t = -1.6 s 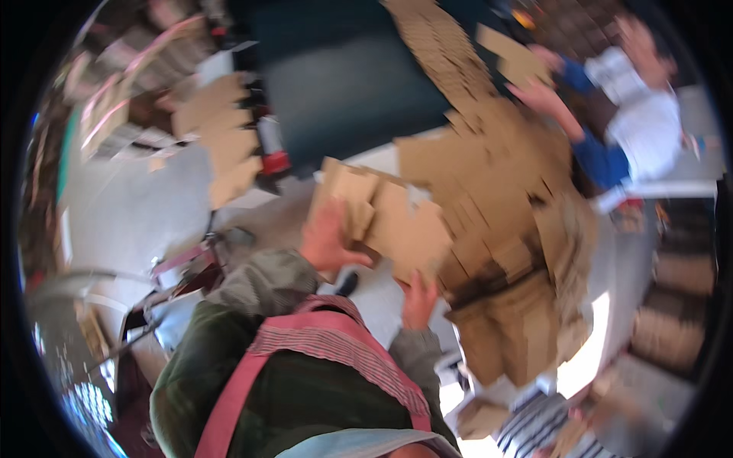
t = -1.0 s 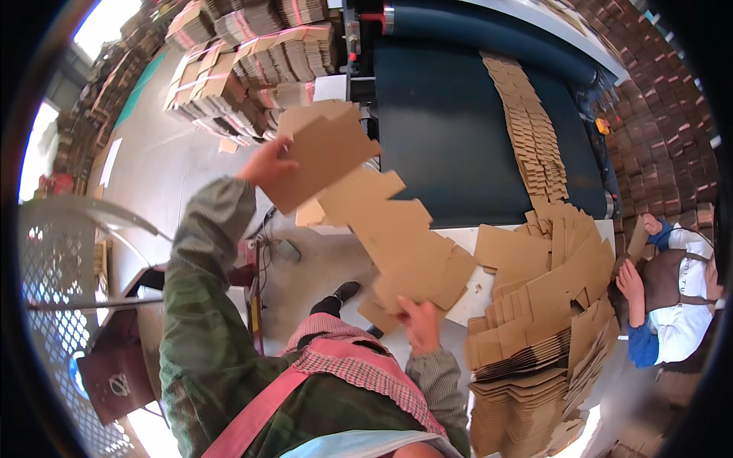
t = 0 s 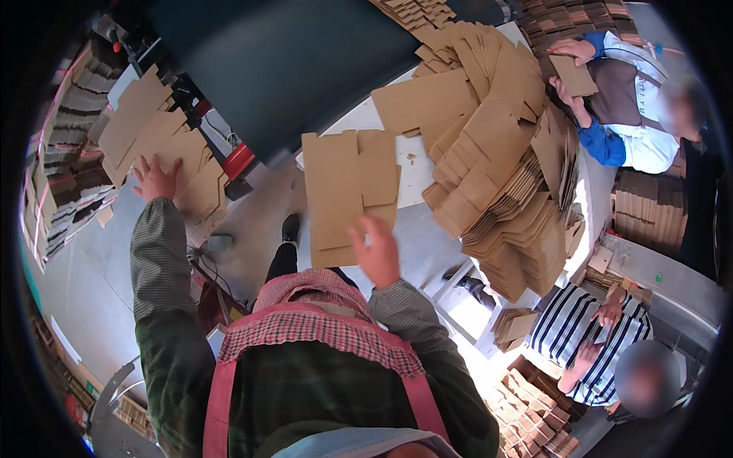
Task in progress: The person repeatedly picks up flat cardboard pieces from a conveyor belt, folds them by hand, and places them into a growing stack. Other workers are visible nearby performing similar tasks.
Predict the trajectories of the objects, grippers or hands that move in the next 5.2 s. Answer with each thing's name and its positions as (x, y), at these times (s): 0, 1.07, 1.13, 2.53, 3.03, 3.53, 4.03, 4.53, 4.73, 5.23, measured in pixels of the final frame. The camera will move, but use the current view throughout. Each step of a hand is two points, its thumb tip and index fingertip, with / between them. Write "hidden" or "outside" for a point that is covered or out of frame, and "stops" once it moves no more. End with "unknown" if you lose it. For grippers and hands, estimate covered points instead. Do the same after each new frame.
flat brown cardboard box blank: (347, 192) (353, 183) (357, 182) (382, 189) (401, 197) (419, 186) (391, 189) (420, 193) (417, 195) (409, 198)
flat brown cardboard box blank: hidden hidden hidden (327, 207) (327, 207) (345, 198) (303, 153) stops
left hand: (175, 161)/(152, 151) (337, 221)/(346, 198) (340, 218)/(351, 197) (373, 244)/(390, 217) (396, 262)/(412, 236) (333, 222)/(302, 190) (391, 254)/(380, 191) (404, 252)/(422, 223) (406, 259)/(424, 230) (410, 265)/(428, 237)
right hand: (350, 234)/(352, 223) (396, 278)/(397, 275) (398, 276)/(399, 271) (415, 200)/(422, 181) (418, 209)/(432, 184) (416, 204)/(433, 180) (409, 209)/(420, 188) (432, 214)/(447, 192) (432, 221)/(448, 196) (422, 217)/(430, 193)

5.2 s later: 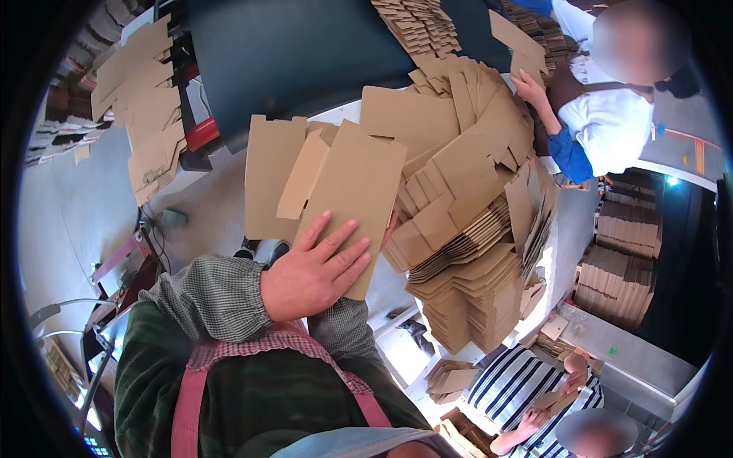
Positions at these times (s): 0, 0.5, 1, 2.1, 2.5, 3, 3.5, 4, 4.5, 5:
flat brown cardboard box blank: (349, 204) (333, 180) (309, 170) (313, 170) (312, 170) (313, 168) (316, 170) (310, 165) (324, 167) (325, 166)
left hand: (338, 283)/(363, 255) (309, 263)/(335, 239) (301, 218)/(307, 186) (293, 206)/(307, 186) (295, 205)/(307, 183) (296, 208)/(308, 184) (307, 205)/(313, 193) (305, 203)/(310, 192) (314, 184)/(321, 173) (316, 187)/(322, 178)
right hand: (362, 233)/(380, 211) (354, 204)/(375, 183) (319, 217)/(321, 184) (329, 212)/(327, 195) (334, 211)/(330, 194) (331, 206)/(336, 193) (338, 200)/(342, 190) (335, 196)/(339, 177) (346, 153)/(354, 159) (348, 149)/(356, 162)

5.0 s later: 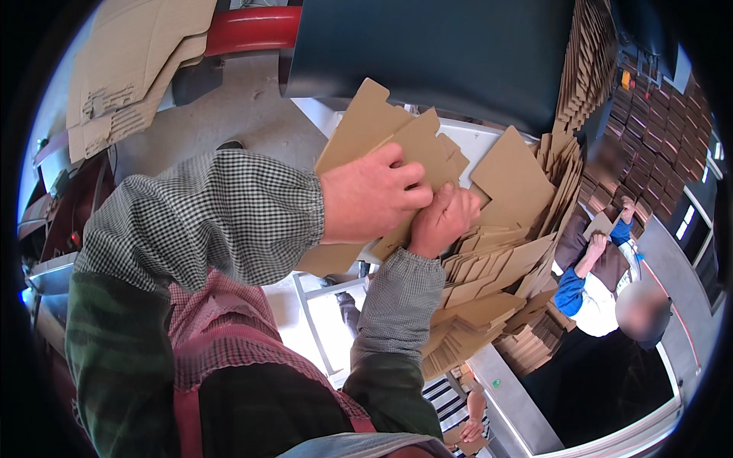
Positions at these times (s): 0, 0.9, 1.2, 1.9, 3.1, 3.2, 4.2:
flat brown cardboard box blank: (403, 183) (403, 187) (404, 187) (398, 182) outside hidden hidden
small torn cardboard flap: hidden (428, 221) (431, 216) (446, 247) (164, 22) (138, 30) (116, 61)
left hand: (384, 212)/(395, 202) (381, 215)/(393, 204) (380, 214)/(389, 207) (362, 244)/(398, 200) unknown
right hand: (444, 183)/(438, 195) (391, 256)/(420, 231) (404, 233)/(426, 225) (437, 262)/(442, 248) (111, 84)/(129, 74) (105, 86)/(118, 81) (387, 249)/(419, 243)

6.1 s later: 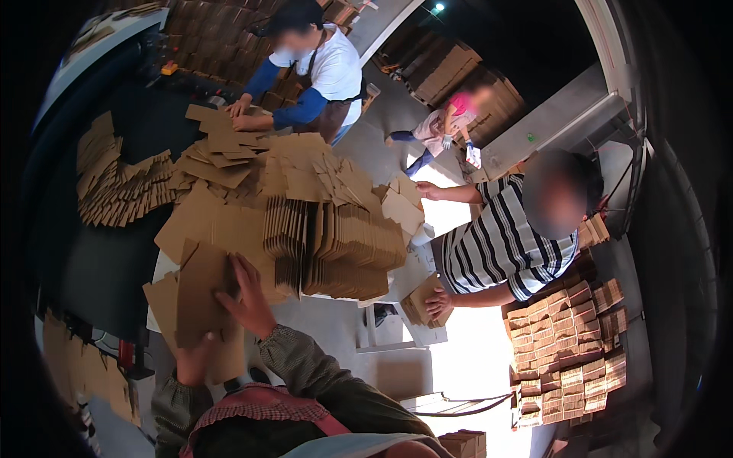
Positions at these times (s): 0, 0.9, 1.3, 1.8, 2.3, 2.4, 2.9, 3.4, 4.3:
flat brown cardboard box blank: (208, 292) (200, 309) (204, 335) (218, 345) (227, 349) (228, 347) (216, 342) (197, 321) (208, 309)
left hand: (203, 334)/(199, 317) (198, 353)/(202, 327) (184, 353)/(157, 321) (191, 335)/(189, 322) (193, 329)/(184, 314) (192, 329)/(180, 313) (188, 332)/(177, 314) (180, 315)/(164, 293) (185, 301)/(174, 290)
right hand: (221, 291)/(233, 255) (248, 292)/(247, 264) (247, 299)/(245, 268) (244, 287)/(233, 283) (240, 276)/(215, 287) (240, 274)/(212, 285) (216, 288)/(216, 285) (182, 296)/(190, 295) (185, 288)/(195, 290)

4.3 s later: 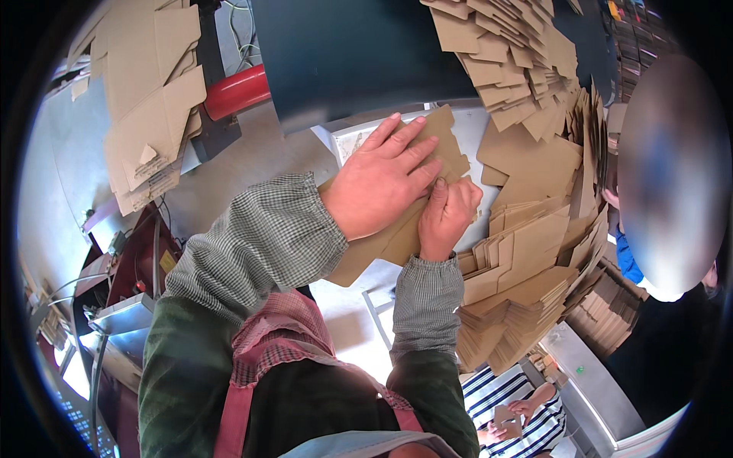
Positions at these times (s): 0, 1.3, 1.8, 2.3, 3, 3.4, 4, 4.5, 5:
flat brown cardboard box blank: (401, 200) (409, 203) (407, 200) (431, 244) (400, 210) (398, 197) (404, 198) (409, 200) (383, 208)
left hand: (423, 192)/(434, 162) (416, 187)/(430, 161) (390, 235)/(416, 194) (383, 334)/(416, 299) (353, 286)/(380, 259) (372, 260)/(392, 234) (368, 258)/(387, 238) (368, 258)/(387, 238) (369, 247)/(389, 234)
right hand: (440, 179)/(439, 191) (448, 187)/(445, 193) (382, 264)/(414, 220) (447, 291)/(469, 248) (408, 255)/(429, 228) (399, 252)/(417, 226) (413, 250)/(421, 233) (416, 250)/(425, 233) (398, 247)/(413, 229)

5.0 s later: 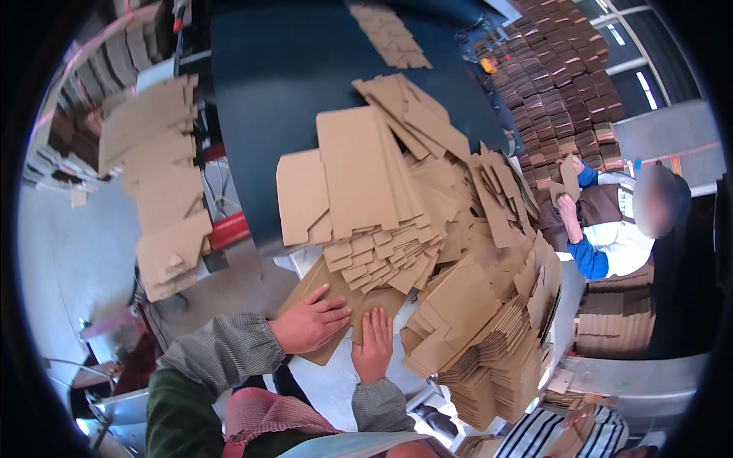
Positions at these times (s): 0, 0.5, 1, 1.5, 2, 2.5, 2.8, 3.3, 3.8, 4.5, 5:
bunch of overlapping cardboard blanks: (361, 206) (349, 192) (353, 188) (390, 211) (412, 200) (405, 201) (389, 209) (407, 211) (424, 218) (438, 228) (443, 227)
single brown cardboard blank: hidden hidden hidden (458, 139) (458, 139) (444, 135) (435, 139) (481, 108) (480, 218) (502, 216) (502, 216)
left hand: (333, 331)/(347, 319) (298, 209)/(264, 205) (317, 221)/(301, 222) (358, 217)/(345, 221) (394, 224)/(375, 217) (385, 238)/(362, 220) (384, 244)/(357, 226) (389, 230)/(360, 209) (405, 222)/(390, 197) (419, 185)/(397, 167) (361, 206)/(351, 199)
right hand: (360, 332)/(367, 314) (387, 202)/(409, 188) (379, 196)/(399, 167) (434, 195)/(446, 186) (453, 188)/(455, 187) (426, 147)/(431, 126) (397, 147)/(399, 118) (488, 136)/(486, 125) (448, 233)/(456, 209) (414, 285)/(416, 267) (397, 250)/(397, 239)

